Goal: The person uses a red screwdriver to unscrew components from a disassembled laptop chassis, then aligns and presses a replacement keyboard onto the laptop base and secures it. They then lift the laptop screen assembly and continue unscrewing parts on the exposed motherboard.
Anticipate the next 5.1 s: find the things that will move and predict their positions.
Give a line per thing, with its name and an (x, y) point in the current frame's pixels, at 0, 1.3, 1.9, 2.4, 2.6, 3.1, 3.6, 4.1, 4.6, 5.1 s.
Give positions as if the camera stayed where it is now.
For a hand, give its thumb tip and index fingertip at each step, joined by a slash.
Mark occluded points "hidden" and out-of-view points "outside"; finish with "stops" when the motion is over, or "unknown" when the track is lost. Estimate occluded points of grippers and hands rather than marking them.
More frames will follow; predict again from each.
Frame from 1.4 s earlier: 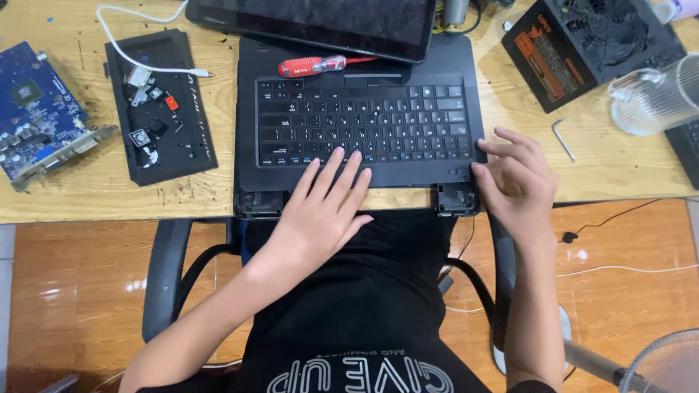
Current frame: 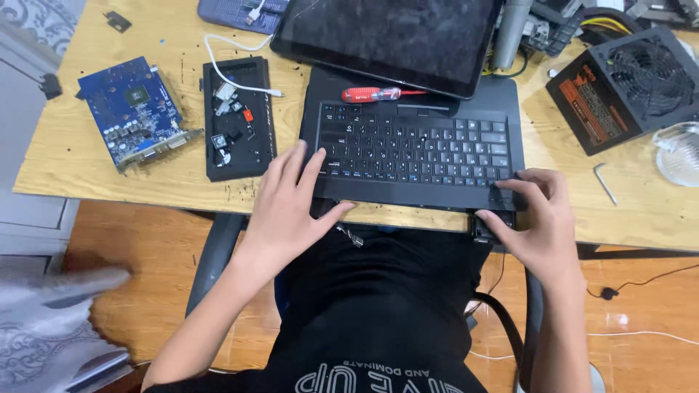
laptop keyboard and palmrest assembly: (413, 142) (426, 184) (452, 73) (433, 74) (434, 78) (440, 62) (498, 100) (453, 97) (374, 43) (307, 59)
left hand: (348, 205)/(317, 149) (323, 202)/(320, 172) (314, 64)/(312, 48) (326, 67)/(326, 44) (328, 67)/(326, 44) (318, 59)/(326, 48) (371, 121)/(378, 113) (343, 121)/(353, 95) (237, 60)/(268, 51) (311, 122)/(320, 110)
right hand: (482, 214)/(503, 184) (581, 215)/(578, 216) (528, 123)/(538, 108) (533, 105)/(527, 95) (529, 106)/(521, 93) (583, 120)/(552, 81) (538, 145)/(528, 124) (531, 135)/(502, 113) (497, 102)/(485, 89) (434, 86)/(426, 74)

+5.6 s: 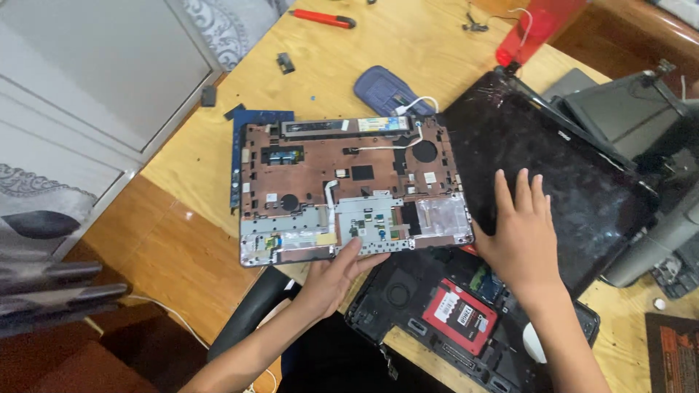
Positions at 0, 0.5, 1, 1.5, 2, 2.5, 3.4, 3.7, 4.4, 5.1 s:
laptop keyboard and palmrest assembly: (352, 191) (354, 189) (348, 193) (349, 182) (357, 186) (354, 186) (337, 181) stops
black Dell laptop screen: (552, 180) (552, 180) (552, 180) (549, 177) (565, 192) (601, 229) (628, 302) (668, 330) (689, 376) (648, 379)
left hand: (354, 241)/(372, 229) (357, 237)/(375, 226) (369, 249)/(373, 234) (365, 231)/(402, 232) (425, 228)/(479, 202) (444, 234)/(461, 201) (427, 259)/(459, 216) (400, 234)/(445, 219) (433, 287)/(450, 248) (449, 216)/(470, 211)
right hand: (471, 221)/(500, 169) (470, 241)/(476, 167) (486, 212)/(482, 171) (479, 213)/(487, 173) (500, 225)/(499, 185) (531, 267)/(519, 232) (570, 323)/(570, 321) (588, 354)/(590, 355) outside outside

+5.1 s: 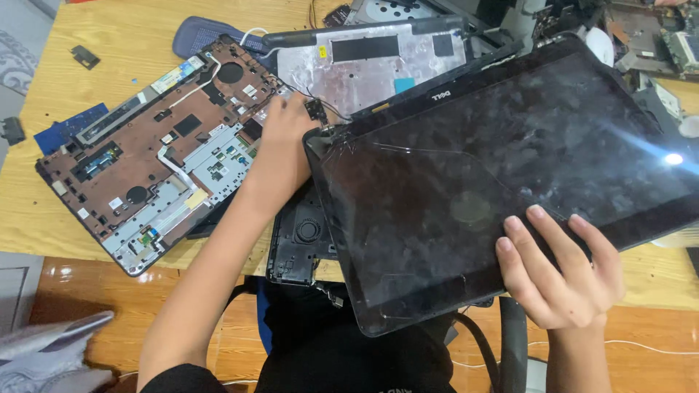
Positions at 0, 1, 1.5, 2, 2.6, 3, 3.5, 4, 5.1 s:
black Dell laptop screen: (502, 186) (511, 223) (511, 215) (469, 125) (477, 110) (490, 133) (487, 127) (349, 115) (371, 65)
laptop base chassis with motherboard: (311, 231) (311, 231) (311, 231) (311, 231) (311, 231) (311, 231) (311, 231) (311, 231) (480, 183)
laptop lid cover with silver lining: (371, 68) (271, 43) stops
left hand: (323, 135)/(339, 120) (381, 119)/(386, 119) (405, 134)/(428, 125) (334, 124)/(364, 114) (330, 133)/(354, 126) (328, 127)/(359, 130) (368, 177)/(389, 173) (239, 177)/(264, 143) (286, 100)/(306, 82)
right hand: (511, 238)/(507, 239) (540, 295)/(530, 295) (565, 272)/(567, 283) (584, 245)/(583, 213) (599, 177)/(570, 153) (623, 189)/(593, 164) (615, 186)/(596, 181) (450, 301)/(472, 234) (613, 164)/(627, 162)

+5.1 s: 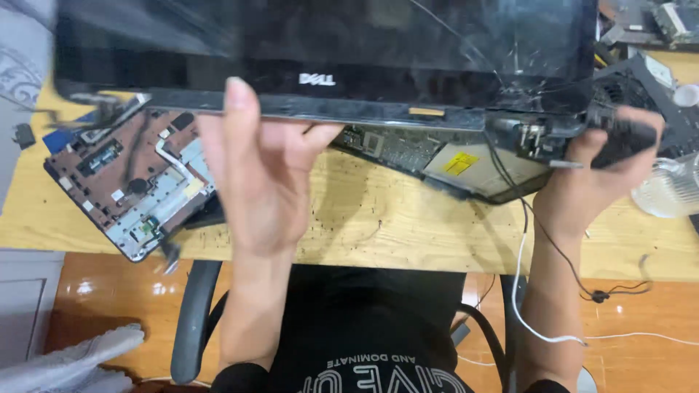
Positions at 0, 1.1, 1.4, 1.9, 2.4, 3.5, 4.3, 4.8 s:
black Dell laptop screen: (322, 44) (271, 44) (202, 52) (163, 63) (305, 71) (297, 63) (425, 59) (460, 36)
laptop base chassis with motherboard: (448, 158) (407, 195) (394, 198) (398, 204) stops
left hand: (236, 84)/(260, 66) (239, 96)/(239, 63) (150, 109)/(167, 67) (150, 136)/(130, 106) (285, 141)/(264, 115) (282, 144)/(278, 115) (353, 135)/(356, 95) (394, 130)/(387, 130)
right hand: (588, 132)/(606, 130) (494, 128)/(496, 130) (480, 134)/(495, 128) (479, 135)/(497, 127) (398, 140)/(409, 130) (473, 169)/(465, 152) (612, 40)/(571, 35) (635, 29)/(579, 36)

